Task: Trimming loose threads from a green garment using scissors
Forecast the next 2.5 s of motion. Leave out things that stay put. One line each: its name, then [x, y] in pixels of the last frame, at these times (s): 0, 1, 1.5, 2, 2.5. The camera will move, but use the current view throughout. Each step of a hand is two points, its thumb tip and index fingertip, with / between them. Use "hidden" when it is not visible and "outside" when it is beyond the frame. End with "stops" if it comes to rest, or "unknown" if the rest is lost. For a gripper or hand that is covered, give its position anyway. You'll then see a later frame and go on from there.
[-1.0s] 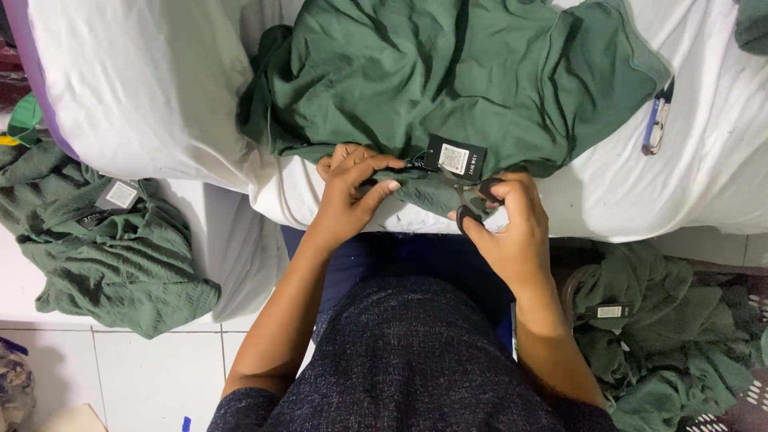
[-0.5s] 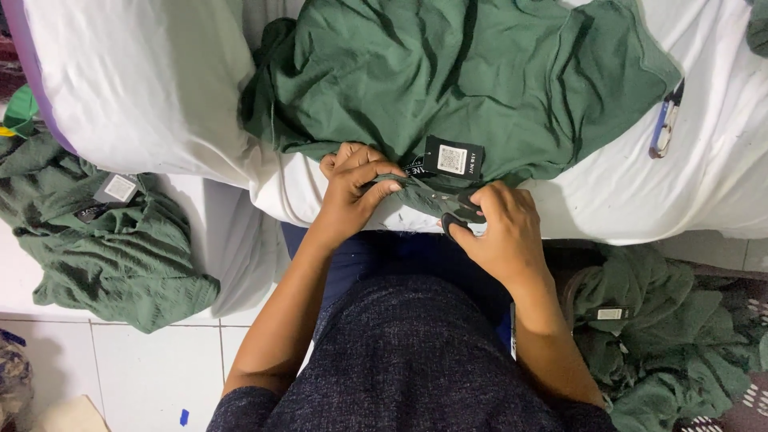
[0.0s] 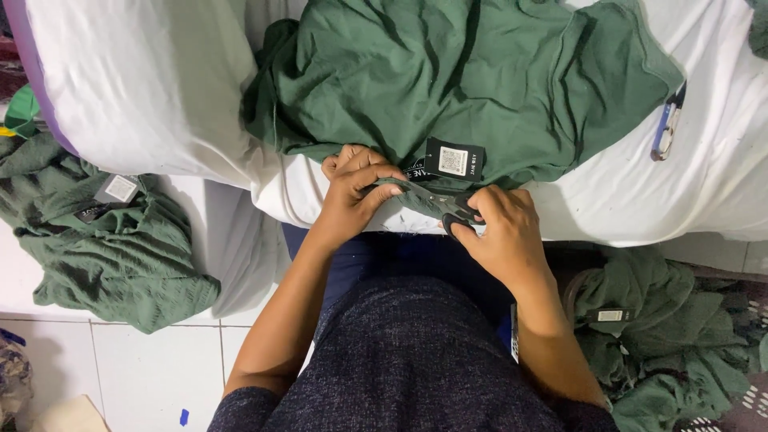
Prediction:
black-handled scissors: [450, 205] [438, 166] [442, 170] [432, 149] [450, 176]
green garment with black tag: [455, 95] [448, 84] [450, 82] [455, 76] [458, 76]
left hand: [406, 186]/[408, 175] [390, 171]/[383, 158] [389, 178]/[370, 149] [396, 159]/[397, 154] [404, 175]/[401, 155]
right hand: [454, 225]/[471, 207] [436, 177]/[459, 172] [430, 173]/[460, 167] [430, 162]/[452, 138] [450, 189]/[474, 175]

